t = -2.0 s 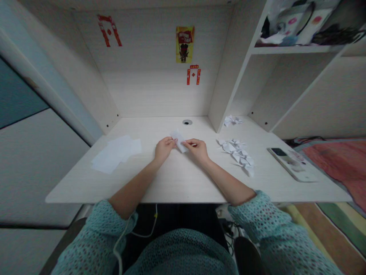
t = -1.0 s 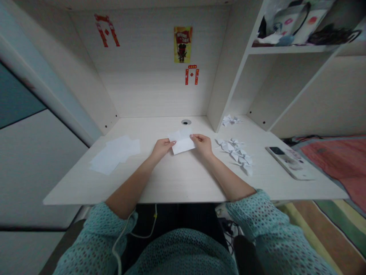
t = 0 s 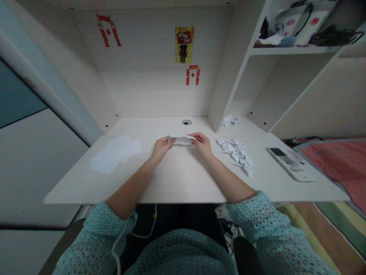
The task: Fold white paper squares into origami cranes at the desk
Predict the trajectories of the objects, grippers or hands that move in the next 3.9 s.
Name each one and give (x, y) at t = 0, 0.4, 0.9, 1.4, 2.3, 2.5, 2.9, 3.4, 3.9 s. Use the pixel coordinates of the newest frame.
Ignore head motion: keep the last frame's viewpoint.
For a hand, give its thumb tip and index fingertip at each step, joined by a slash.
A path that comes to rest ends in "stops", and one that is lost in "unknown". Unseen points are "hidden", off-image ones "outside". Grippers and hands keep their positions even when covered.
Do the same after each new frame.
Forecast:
left hand: (177, 140)/(176, 139) (169, 138)/(172, 133) (166, 136)/(164, 126) (178, 142)/(177, 139) (174, 139)/(175, 137) (173, 139)/(175, 137) (174, 139)/(175, 137) (174, 138)/(176, 136) (179, 143)/(181, 141)
right hand: (192, 138)/(191, 136) (192, 139)/(191, 133) (191, 137)/(191, 134) (191, 137)/(190, 133) (187, 138)/(184, 137) (183, 145)/(180, 138) (183, 146)/(182, 135) (183, 146)/(186, 131) (183, 145)/(191, 128)

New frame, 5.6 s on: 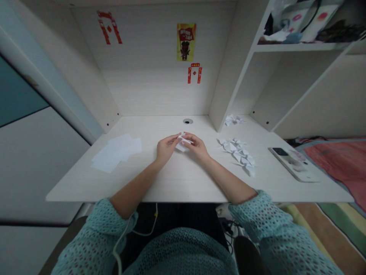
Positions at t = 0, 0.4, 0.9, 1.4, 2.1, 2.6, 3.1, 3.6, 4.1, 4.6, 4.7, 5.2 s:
left hand: (181, 140)/(181, 134) (181, 140)/(182, 136) (181, 141)/(182, 139) (178, 137)/(179, 137) (181, 140)/(181, 139) (184, 143)/(183, 144) (179, 138)/(181, 141) (183, 143)/(183, 143) (181, 140)/(182, 141) (182, 141)/(180, 135) (183, 142)/(180, 135) (184, 144)/(183, 143)

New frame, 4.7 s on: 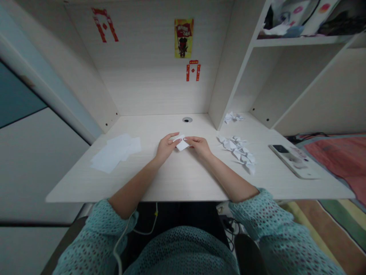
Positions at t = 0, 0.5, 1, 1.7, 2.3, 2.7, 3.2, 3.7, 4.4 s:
left hand: (182, 141)/(179, 134) (183, 143)/(182, 142) (179, 139)/(180, 139) (183, 143)/(182, 145) (184, 142)/(184, 147) (181, 139)/(181, 144) (183, 142)/(180, 146) (184, 142)/(183, 143) (183, 143)/(184, 144)

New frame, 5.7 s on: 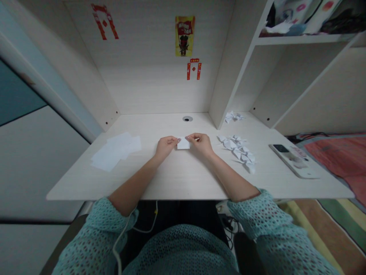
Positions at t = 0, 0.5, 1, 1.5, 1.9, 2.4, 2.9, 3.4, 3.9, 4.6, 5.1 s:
white origami paper square: (184, 143) (184, 144) (182, 137) (181, 136) (179, 135) (184, 141) (173, 144) (178, 136) (180, 138) (183, 135) (183, 133)
left hand: (182, 140)/(179, 144) (180, 140)/(177, 145) (183, 142)/(181, 145) (181, 140)/(181, 143) (180, 138)/(178, 142) (184, 144)/(182, 146) (178, 137)/(178, 140) (178, 138)/(175, 132) (181, 141)/(178, 137) (181, 138)/(178, 133) (180, 137)/(178, 133)
right hand: (187, 137)/(186, 140) (187, 138)/(185, 140) (185, 137)/(184, 138) (184, 138)/(184, 145) (184, 139)/(183, 143) (185, 138)/(187, 127) (178, 148)/(176, 145) (180, 144)/(179, 140) (182, 141)/(183, 141) (186, 137)/(185, 138) (185, 137)/(184, 136)

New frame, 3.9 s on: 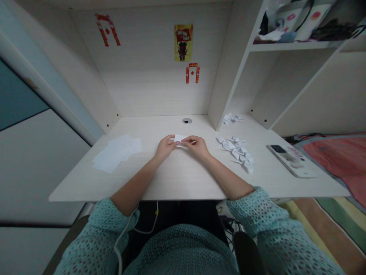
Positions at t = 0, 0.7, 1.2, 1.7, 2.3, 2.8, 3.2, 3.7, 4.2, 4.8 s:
left hand: (181, 142)/(178, 138) (181, 139)/(178, 134) (180, 138)/(178, 135) (179, 139)/(179, 135) (179, 137)/(178, 133) (180, 138)/(179, 133) (181, 138)/(179, 133) (177, 136)/(175, 129) (182, 140)/(180, 135) (185, 141)/(183, 144)
right hand: (182, 143)/(182, 142) (185, 138)/(185, 139) (185, 138)/(184, 137) (186, 138)/(185, 138) (186, 137)/(185, 137) (187, 138)/(187, 135) (187, 137)/(188, 135) (188, 137)/(188, 135) (187, 138)/(187, 136) (187, 138)/(196, 139)

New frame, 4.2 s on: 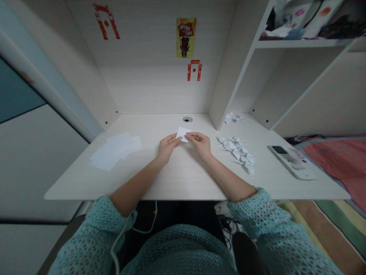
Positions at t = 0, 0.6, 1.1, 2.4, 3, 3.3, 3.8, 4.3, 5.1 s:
white origami paper square: (183, 134) (183, 136) (184, 136) (186, 142) (183, 136) (182, 136) (183, 136) (185, 138) (182, 134)
left hand: (182, 139)/(180, 134) (185, 140)/(183, 143) (185, 141)/(185, 142) (186, 142)/(185, 142) (180, 137)/(177, 131) (180, 138)/(174, 127) (179, 137)/(180, 134) (181, 139)/(182, 135) (179, 136)/(179, 136)
right hand: (187, 137)/(187, 135) (187, 137)/(196, 138) (188, 136)/(192, 135) (189, 136)/(184, 137) (187, 137)/(188, 133) (185, 139)/(183, 136) (183, 143)/(181, 135) (185, 140)/(183, 137) (184, 140)/(183, 136)

